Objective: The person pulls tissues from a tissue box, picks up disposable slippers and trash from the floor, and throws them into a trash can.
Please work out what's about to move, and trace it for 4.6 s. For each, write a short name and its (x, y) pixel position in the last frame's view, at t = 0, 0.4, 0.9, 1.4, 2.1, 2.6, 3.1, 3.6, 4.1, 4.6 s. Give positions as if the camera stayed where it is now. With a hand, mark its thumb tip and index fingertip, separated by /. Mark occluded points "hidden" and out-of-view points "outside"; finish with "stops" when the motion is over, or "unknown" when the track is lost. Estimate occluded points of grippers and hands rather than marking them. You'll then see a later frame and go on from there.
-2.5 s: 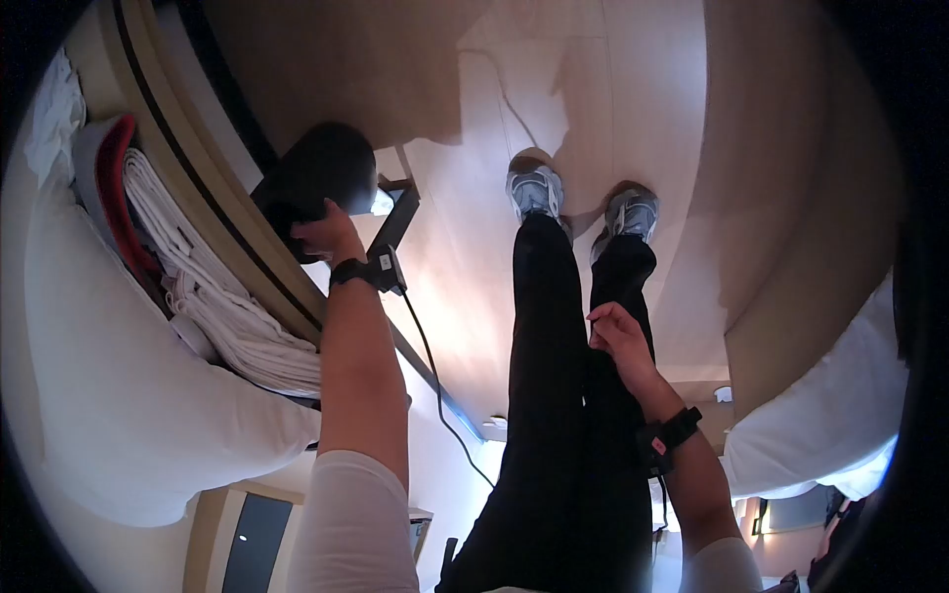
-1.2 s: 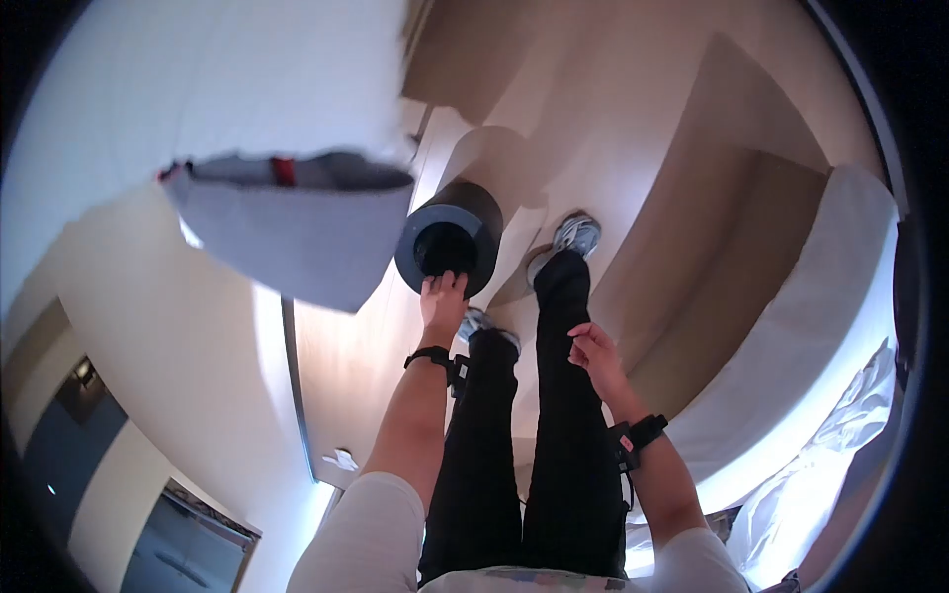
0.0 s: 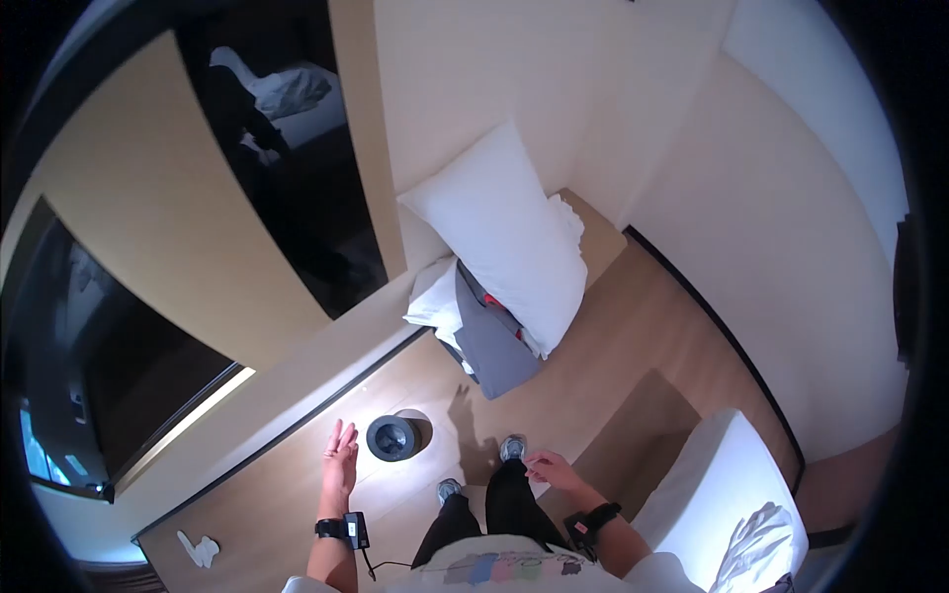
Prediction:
left hand: (350, 439)/(347, 424) (331, 507)/(314, 473) outside unknown
right hand: (531, 466)/(525, 462) (504, 445)/(498, 446) (383, 465)/(381, 468) (337, 566)/(339, 568) outside outside outside unknown

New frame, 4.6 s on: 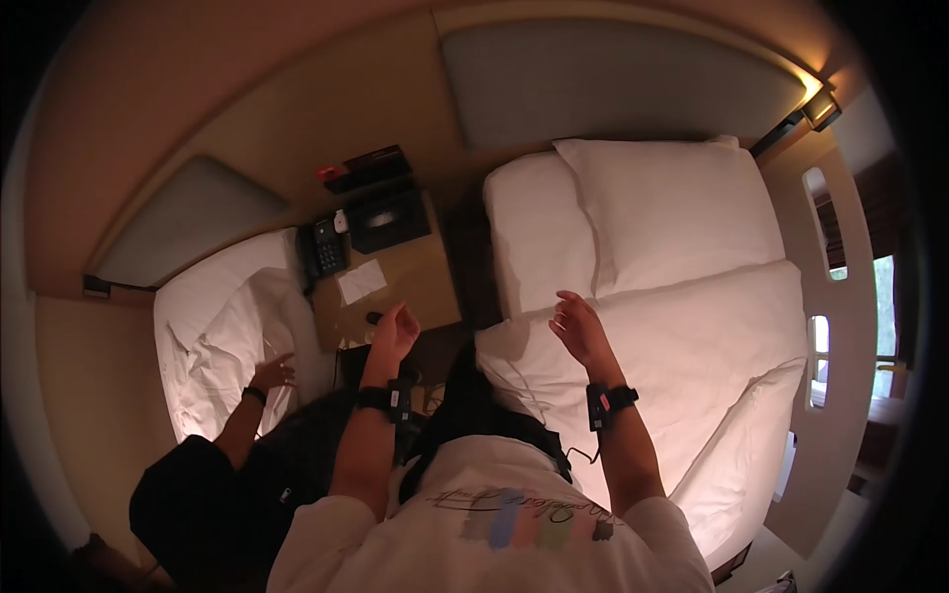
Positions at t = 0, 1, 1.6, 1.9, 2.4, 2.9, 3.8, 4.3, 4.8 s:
white tissue: (381, 219) hidden (401, 203) (506, 244) (608, 451) (628, 549) outside outside outside
left hand: (401, 302)/(403, 308) (384, 225)/(380, 226) (396, 197)/(396, 200) (515, 223)/(516, 228) (635, 422)/(627, 422) (648, 536)/(637, 540) outside outside outside
right hand: (569, 304)/(561, 294) (499, 263)/(496, 264) (506, 263)/(503, 264) (517, 257)/(544, 232) (633, 452)/(623, 451) (623, 562)/(623, 551) outside outside outside

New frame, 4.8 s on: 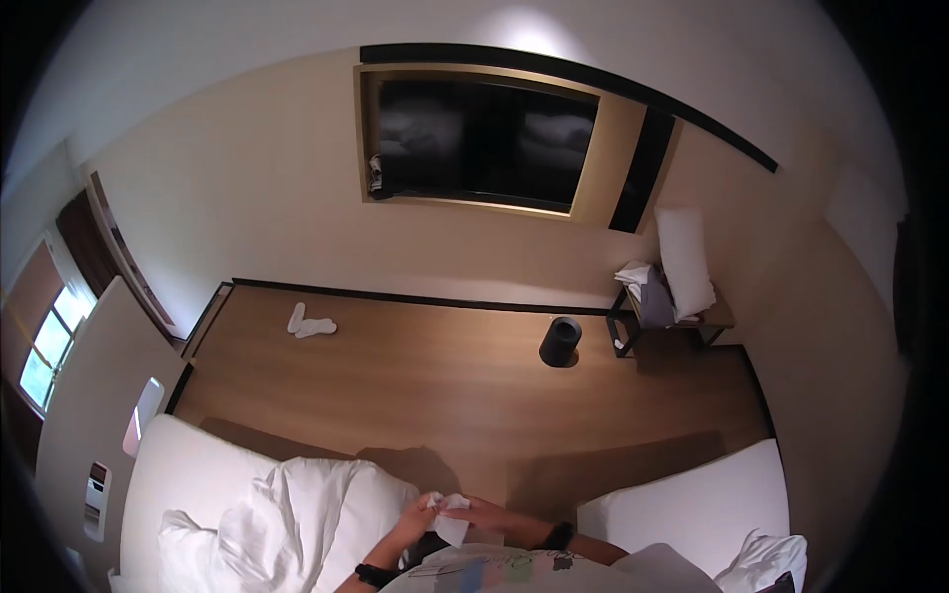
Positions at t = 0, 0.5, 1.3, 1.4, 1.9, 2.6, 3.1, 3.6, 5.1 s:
white tissue: (451, 519) (518, 367) (432, 266) (410, 258) (354, 231) (315, 216) (298, 207) (293, 205) (305, 207)
left hand: (443, 503)/(447, 509) (514, 349)/(514, 349) (423, 265)/(424, 267) (399, 258)/(399, 262) (347, 227)/(350, 229) (316, 214)/(317, 216) (298, 206)/(299, 208) (294, 205)/(293, 207) (306, 210)/(309, 212)
right hand: (447, 512)/(439, 511) (514, 363)/(508, 368) (434, 257)/(428, 266) (413, 247)/(409, 256) (353, 224)/(351, 224) (318, 215)/(320, 217) (301, 206)/(304, 207) (296, 204)/(297, 203) (308, 203)/(310, 201)

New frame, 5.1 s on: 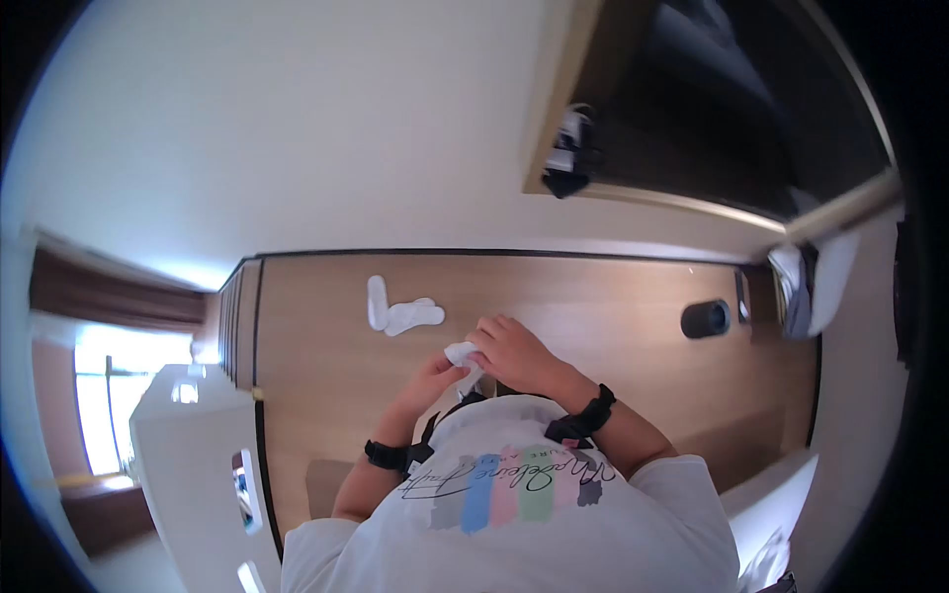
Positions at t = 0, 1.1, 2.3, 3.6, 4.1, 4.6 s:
white tissue: (464, 360) (709, 375) (619, 385) (542, 384) (427, 372) (405, 300)
left hand: (468, 365)/(475, 360) (714, 370)/(709, 371) (624, 382)/(619, 381) (537, 388)/(527, 377) (423, 371)/(427, 365) (332, 357)/(334, 365)
right hand: (476, 361)/(475, 345) (721, 373)/(718, 371) (634, 389)/(633, 379) (555, 354)/(545, 338) (429, 370)/(416, 362) (410, 290)/(413, 290)

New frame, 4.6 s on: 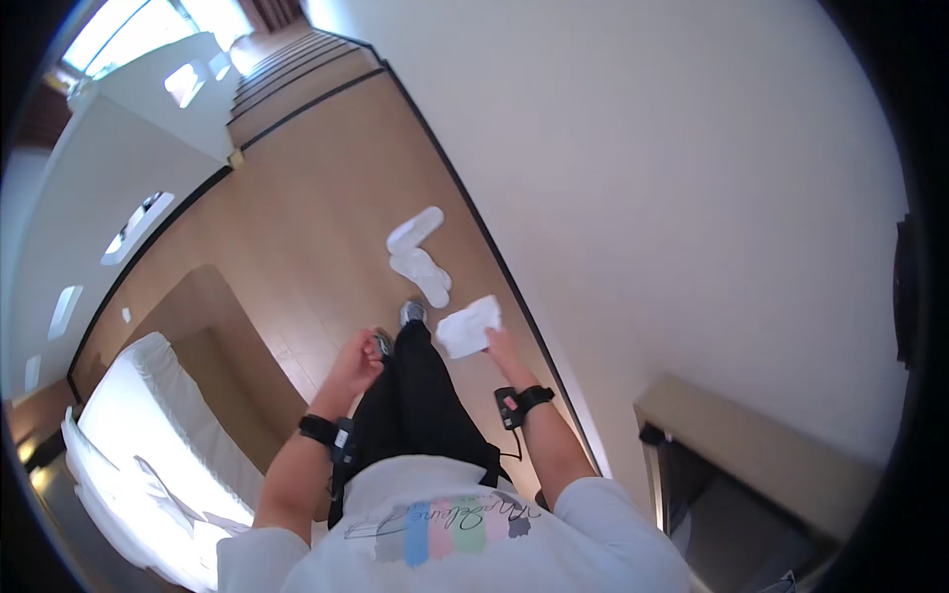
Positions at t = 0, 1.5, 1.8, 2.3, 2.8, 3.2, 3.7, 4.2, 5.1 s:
white tissue: (469, 326) (390, 232) (392, 239) (405, 234) (405, 244) (401, 243) (406, 246) (402, 253) (400, 259)
white disposable slipper: (415, 230) (415, 230) (421, 225) (427, 230) (419, 268) (414, 269) (413, 274) (408, 273) (421, 273)
left hand: (370, 329)/(365, 342) (388, 265)/(389, 268) (390, 262)/(392, 265) (392, 266)/(393, 268) (399, 267)/(400, 270) (399, 268)/(401, 271) (395, 268)/(397, 270) (395, 264)/(396, 267) (342, 336)/(344, 342)
right hand: (484, 330)/(483, 326) (393, 245)/(391, 239) (391, 241)/(393, 240) (404, 225)/(404, 223) (415, 251)/(411, 236) (401, 252)/(399, 245) (394, 253)/(394, 252) (390, 258)/(389, 260) (377, 261)/(370, 268)

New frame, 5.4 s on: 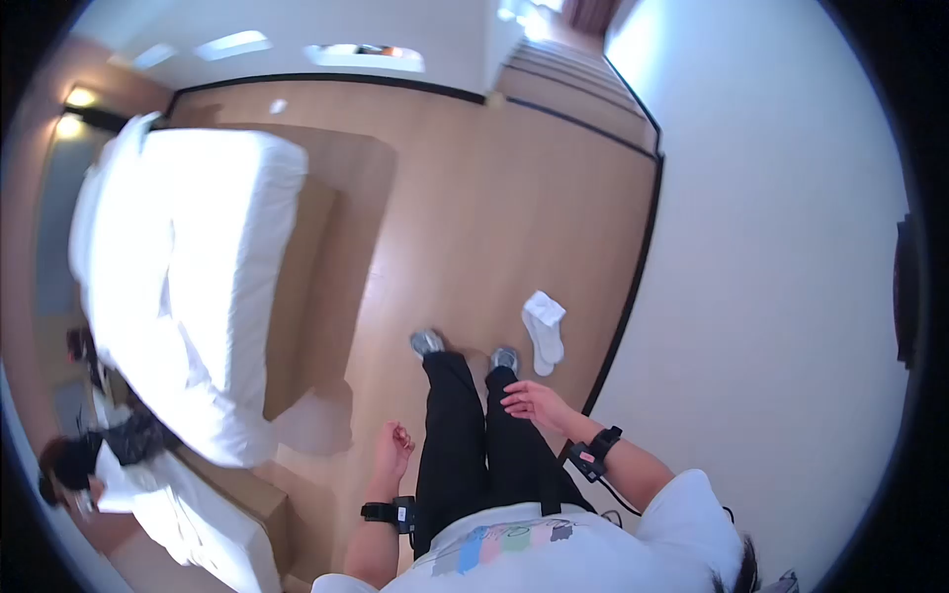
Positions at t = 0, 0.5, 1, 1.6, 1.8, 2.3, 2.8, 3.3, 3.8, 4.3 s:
left hand: (395, 427)/(397, 433) (307, 575)/(312, 577) outside (149, 537)/(149, 538) (143, 528)/(142, 528) (84, 444)/(84, 445) (68, 388)/(67, 388) (76, 363)/(75, 363) (84, 347)/(82, 347) (84, 335)/(85, 336)
right hand: (525, 393)/(509, 397) (311, 502)/(310, 500) (208, 523)/(211, 518) (120, 456)/(124, 454) (114, 445)/(118, 443) (102, 418)/(107, 416) (69, 352)/(72, 351) (69, 336)/(72, 337) (70, 325)/(73, 326) (80, 329)/(79, 325)

